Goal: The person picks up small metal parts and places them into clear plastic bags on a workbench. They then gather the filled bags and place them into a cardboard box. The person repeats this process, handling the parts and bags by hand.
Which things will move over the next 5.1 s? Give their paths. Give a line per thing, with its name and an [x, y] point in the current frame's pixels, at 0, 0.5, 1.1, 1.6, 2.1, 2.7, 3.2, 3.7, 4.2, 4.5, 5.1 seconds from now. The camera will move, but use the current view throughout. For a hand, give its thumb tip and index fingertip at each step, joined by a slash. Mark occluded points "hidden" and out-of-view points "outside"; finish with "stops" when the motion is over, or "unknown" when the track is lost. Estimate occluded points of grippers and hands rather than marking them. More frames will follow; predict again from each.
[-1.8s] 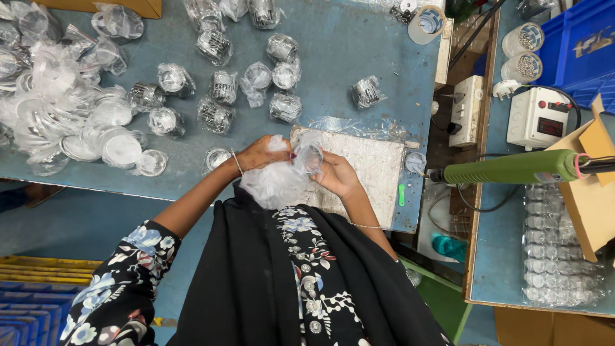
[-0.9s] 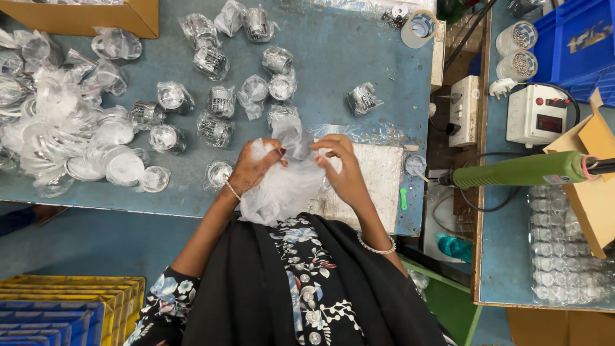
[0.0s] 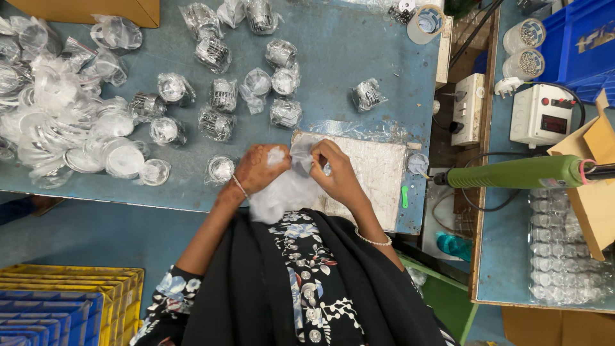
bunch of clear plastic bags: [281, 190] [277, 195] [279, 187] [278, 193] [278, 196] [267, 174] [271, 167] [258, 135] [261, 131] [265, 130] [299, 108]
black metal ring: [304, 161] hidden hidden hidden hidden [284, 166] [299, 149] [317, 117] [328, 63] [329, 71] [329, 71]
left hand: [290, 163]/[285, 162] [290, 164]/[289, 169] [294, 166]/[290, 163] [295, 175]/[295, 161] [296, 180]/[297, 165] [272, 148]/[259, 141] [272, 143]/[267, 141] [241, 118]/[241, 114] [233, 120]/[238, 120] [250, 106]/[260, 106] [300, 101]/[330, 117]
right hand: [311, 165]/[314, 159] [301, 176]/[307, 173] [311, 181]/[316, 180] [307, 177]/[309, 171] [306, 182]/[310, 178] [310, 195]/[318, 197] [326, 169]/[324, 157] [341, 115]/[335, 126] [314, 60]/[320, 49] [270, 127]/[252, 107] [286, 110]/[284, 98]

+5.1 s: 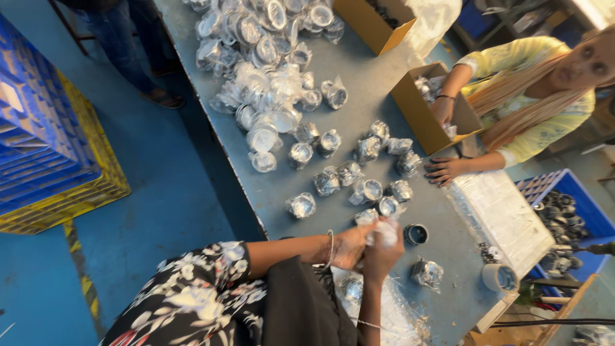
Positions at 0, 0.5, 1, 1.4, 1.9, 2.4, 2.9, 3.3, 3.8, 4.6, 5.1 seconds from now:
bunch of clear plastic bags: [383, 234] [386, 280] outside [370, 292] [351, 264] [332, 235] [316, 225] [308, 187] [319, 226] [348, 255] [353, 253]
metal ring in clear plastic bag: [370, 191] [370, 191] [370, 191] [370, 191] [370, 191] [370, 191] [370, 191] [369, 193] [357, 240] [375, 261] [375, 262]
left hand: [390, 232]/[393, 261] outside outside outside outside/[533, 343] [336, 221]/[351, 223] [326, 207]/[332, 210] [320, 177]/[325, 169] [343, 224]/[348, 224] [359, 266]/[350, 260] [364, 260]/[357, 250]
right hand: [378, 226]/[382, 219] [392, 267]/[391, 256] [371, 261]/[372, 250] [370, 281]/[376, 270] [371, 293]/[374, 280] [330, 236]/[343, 225] [319, 225]/[329, 198] [356, 202]/[364, 192] [371, 249]/[363, 237] [360, 272]/[372, 265] [366, 281]/[366, 281]

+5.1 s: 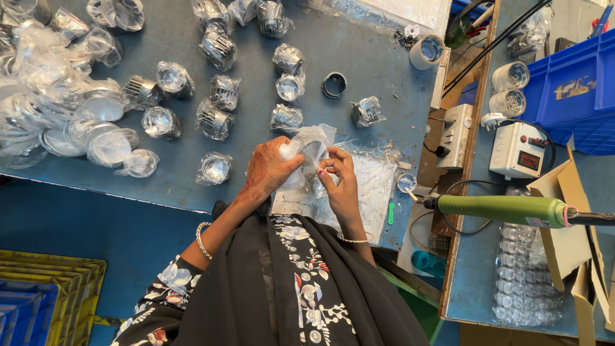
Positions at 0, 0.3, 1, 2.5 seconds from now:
bunch of clear plastic bags: [290, 160] [287, 168] [287, 160] [271, 185]
metal ring in clear plastic bag: [311, 151] [313, 156] [308, 153] [306, 167]
left hand: [302, 158]/[292, 153] [300, 162]/[295, 158] [303, 166]/[288, 155] [293, 167]/[289, 176]
right hand: [318, 170]/[319, 169] [325, 170]/[328, 168] [309, 177]/[314, 178] [310, 171]/[313, 157]

